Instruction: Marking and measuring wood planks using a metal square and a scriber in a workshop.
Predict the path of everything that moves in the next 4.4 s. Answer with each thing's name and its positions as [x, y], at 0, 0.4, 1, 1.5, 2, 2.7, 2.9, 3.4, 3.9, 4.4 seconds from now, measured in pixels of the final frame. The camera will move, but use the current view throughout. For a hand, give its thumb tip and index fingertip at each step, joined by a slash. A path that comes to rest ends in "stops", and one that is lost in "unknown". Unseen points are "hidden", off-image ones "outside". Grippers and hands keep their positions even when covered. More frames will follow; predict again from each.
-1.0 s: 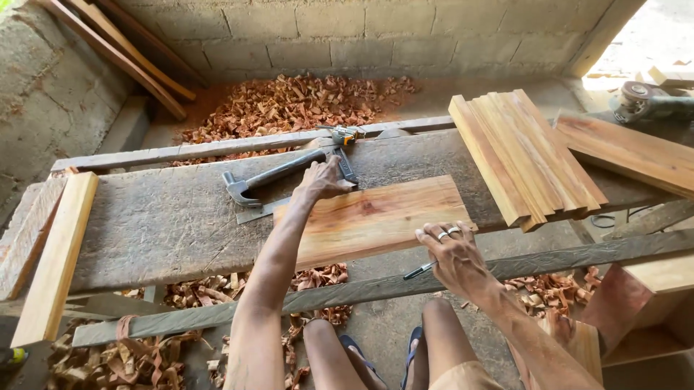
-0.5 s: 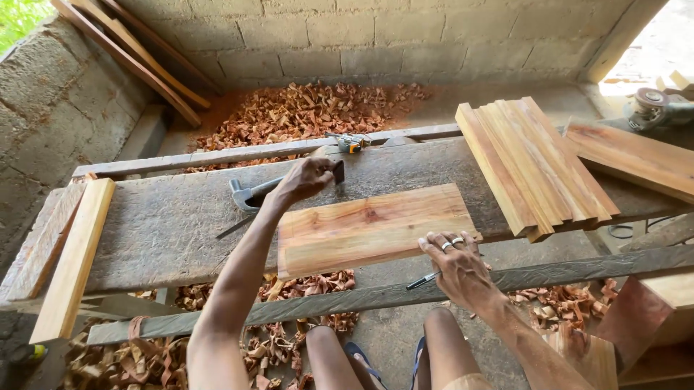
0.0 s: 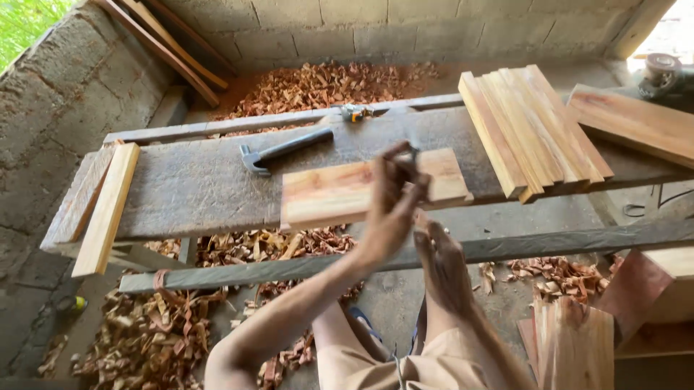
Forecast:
metal try square with black handle: [410, 182] [551, 336] outside [499, 218] [506, 213] [494, 274] [499, 287] [486, 291] [458, 250] [443, 201]
pen with black cap: [464, 327] outside [530, 304] [532, 230] [533, 261] [536, 304] [542, 320] [529, 329] [508, 313] [491, 300]
left hand: [422, 178]/[410, 145] [458, 268]/[473, 232] [412, 194]/[416, 160] [411, 186]/[413, 173] [409, 193]/[407, 179] [343, 207]/[348, 176] [292, 218]/[297, 182] [272, 221]/[278, 180] [416, 238]/[413, 237] [412, 187]/[407, 183]
right hand: [427, 235]/[414, 223] [521, 368]/[525, 348] outside [497, 227]/[484, 233] [496, 231]/[494, 235] [496, 293]/[487, 297] [499, 306]/[490, 310] [488, 313]/[478, 317] [467, 280]/[457, 274] [485, 302]/[484, 293]

